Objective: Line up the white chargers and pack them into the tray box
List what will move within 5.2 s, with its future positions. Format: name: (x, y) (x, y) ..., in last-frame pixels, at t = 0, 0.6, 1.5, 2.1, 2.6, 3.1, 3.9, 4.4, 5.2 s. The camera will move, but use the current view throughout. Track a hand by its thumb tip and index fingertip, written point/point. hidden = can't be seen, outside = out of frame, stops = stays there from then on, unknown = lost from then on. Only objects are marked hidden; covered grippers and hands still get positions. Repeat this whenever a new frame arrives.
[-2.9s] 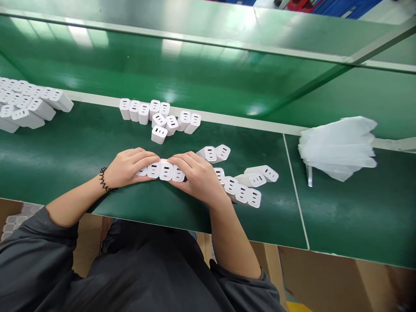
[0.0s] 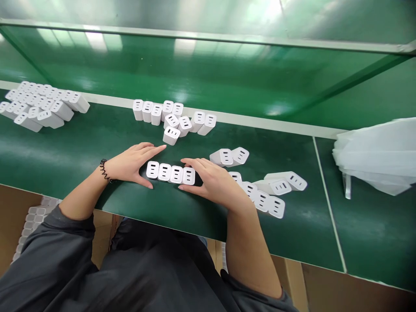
white charger: (152, 170) (154, 172) (153, 171) (153, 171) (153, 172) (159, 176) stops
white charger: (164, 172) (166, 173) (203, 156) (214, 154) (223, 152) stops
white charger: (176, 174) (177, 176) (177, 176) (203, 153) (194, 151) (194, 151) (194, 151) (191, 154) (207, 157)
white charger: (188, 176) (186, 180) (189, 178) (189, 178) (189, 178) (176, 179) (174, 183) stops
left hand: (154, 188)/(167, 148) (162, 187)/(168, 166) (160, 186)/(167, 162) (160, 186)/(168, 164) (161, 186)/(167, 165) (170, 187)/(170, 170) (167, 191)/(165, 173) (168, 191)/(169, 171) (164, 192)/(168, 168)
right hand: (181, 185)/(180, 163) (167, 184)/(170, 166) (193, 169)/(193, 148) (200, 160)/(202, 145) (179, 187)/(182, 168) (168, 180)/(167, 164) (161, 189)/(164, 167) (192, 159)/(191, 146) (206, 159)/(204, 146)

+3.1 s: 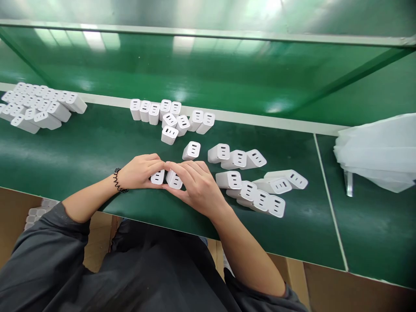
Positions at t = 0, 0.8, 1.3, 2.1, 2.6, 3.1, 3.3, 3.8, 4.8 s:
white charger: (192, 151) (192, 151) (189, 154) (205, 156) stops
white charger: (174, 179) (172, 183) (173, 182) (173, 182) (173, 182) (173, 176) (171, 175) (170, 176) (162, 173)
right hand: (166, 181)/(165, 164) (159, 190)/(162, 167) (190, 159)/(189, 145) (205, 159)/(202, 146) (170, 192)/(170, 175) (171, 180)/(169, 165) (172, 178)/(168, 161) (168, 181)/(166, 160) (159, 185)/(162, 154)

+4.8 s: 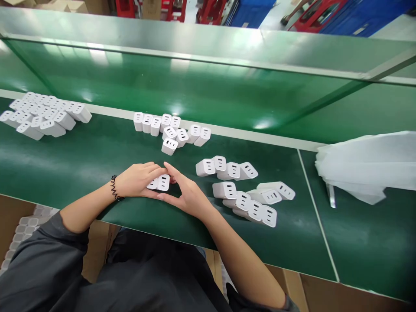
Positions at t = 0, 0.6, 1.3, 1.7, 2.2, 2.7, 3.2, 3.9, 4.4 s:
white charger: (152, 183) (109, 150) (102, 155) stops
white charger: (163, 182) (117, 148) (112, 150) stops
white charger: (170, 146) (170, 146) (170, 146) (154, 166) (149, 181) (148, 181) (146, 182) (149, 187) (149, 187)
white charger: (182, 137) (182, 137) (175, 140) (163, 170) (162, 181) (163, 184) (163, 186) (164, 187) (167, 185)
white charger: (194, 133) (194, 133) (185, 140) (175, 170) (174, 180) hidden hidden hidden hidden
white charger: (203, 136) (203, 136) hidden hidden (183, 185) hidden hidden hidden hidden
left hand: (165, 196)/(167, 175) (121, 156)/(118, 144) (150, 161)/(151, 145) (157, 178)/(159, 162) (155, 198)/(162, 172) (141, 187)/(158, 173) (151, 196)/(163, 165) (146, 194)/(168, 167) (153, 199)/(170, 167)
right hand: (160, 193)/(164, 163) (171, 161)/(171, 142) (181, 147)/(173, 132) (172, 175)/(164, 162) (169, 188)/(166, 170) (166, 189)/(159, 177) (165, 190)/(161, 178) stops

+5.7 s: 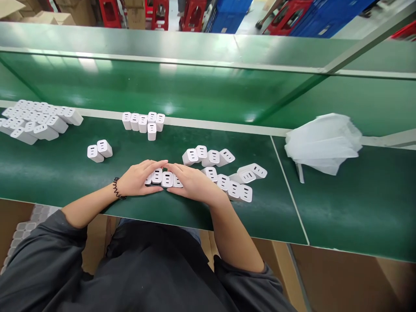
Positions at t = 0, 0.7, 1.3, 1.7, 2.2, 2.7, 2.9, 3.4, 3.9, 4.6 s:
white charger: (167, 179) (167, 180) (167, 180) (167, 181) (167, 181) (172, 165) (179, 156) (181, 154) stops
white charger: (177, 182) (177, 183) (176, 184) (176, 185) (176, 185) (177, 180) (177, 180) (177, 180) (172, 183) (169, 185)
right hand: (168, 187)/(162, 168) (163, 189)/(158, 163) (162, 188)/(156, 166) (162, 188)/(155, 168) (162, 188)/(156, 169) (173, 172)/(169, 153) (179, 161)/(177, 147) (184, 161)/(178, 151) (165, 190)/(162, 173) (159, 189)/(159, 174)

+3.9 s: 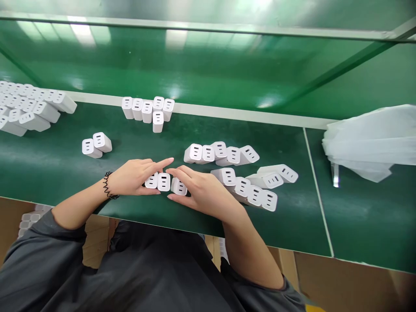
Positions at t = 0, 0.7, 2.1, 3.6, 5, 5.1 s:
white charger: (151, 180) (152, 183) (158, 179) (166, 188) stops
white charger: (164, 181) (164, 184) (180, 146) stops
white charger: (179, 185) (176, 188) (178, 175) (181, 185) stops
left hand: (161, 191)/(172, 160) (162, 191)/(173, 163) (162, 191)/(163, 173) (170, 192)/(172, 182) stops
right hand: (171, 193)/(168, 173) (164, 192)/(165, 174) (177, 174)/(175, 168) (179, 193)/(176, 181) (175, 193)/(175, 181) (175, 192)/(175, 181)

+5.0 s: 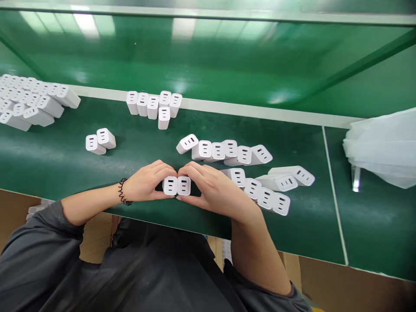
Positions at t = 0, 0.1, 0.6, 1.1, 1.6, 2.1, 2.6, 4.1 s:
white charger: (94, 144) (94, 144) (94, 144) (94, 144) (94, 144) hidden hidden (150, 190)
white charger: (106, 138) (106, 138) (106, 138) (106, 138) (106, 138) (106, 138) (147, 164) (154, 177)
white charger: (170, 185) (170, 185) (170, 185) (170, 184) (167, 178) (161, 173) (165, 166) (158, 162)
white charger: (184, 185) (184, 186) (184, 185) (184, 184) (181, 178) (173, 178) (177, 172) (162, 149)
left hand: (175, 195)/(177, 178) (175, 195)/(177, 179) (175, 195)/(177, 178) (175, 194)/(178, 178) (172, 188)/(177, 170) (127, 160)/(125, 125) (154, 176)/(156, 155) (151, 137)/(164, 154)
right hand: (180, 193)/(181, 181) (180, 192)/(181, 181) (179, 192)/(180, 181) (179, 193)/(181, 180) (174, 188)/(177, 173) (162, 180)/(164, 166) (164, 176)/(166, 160) (158, 187)/(166, 155)

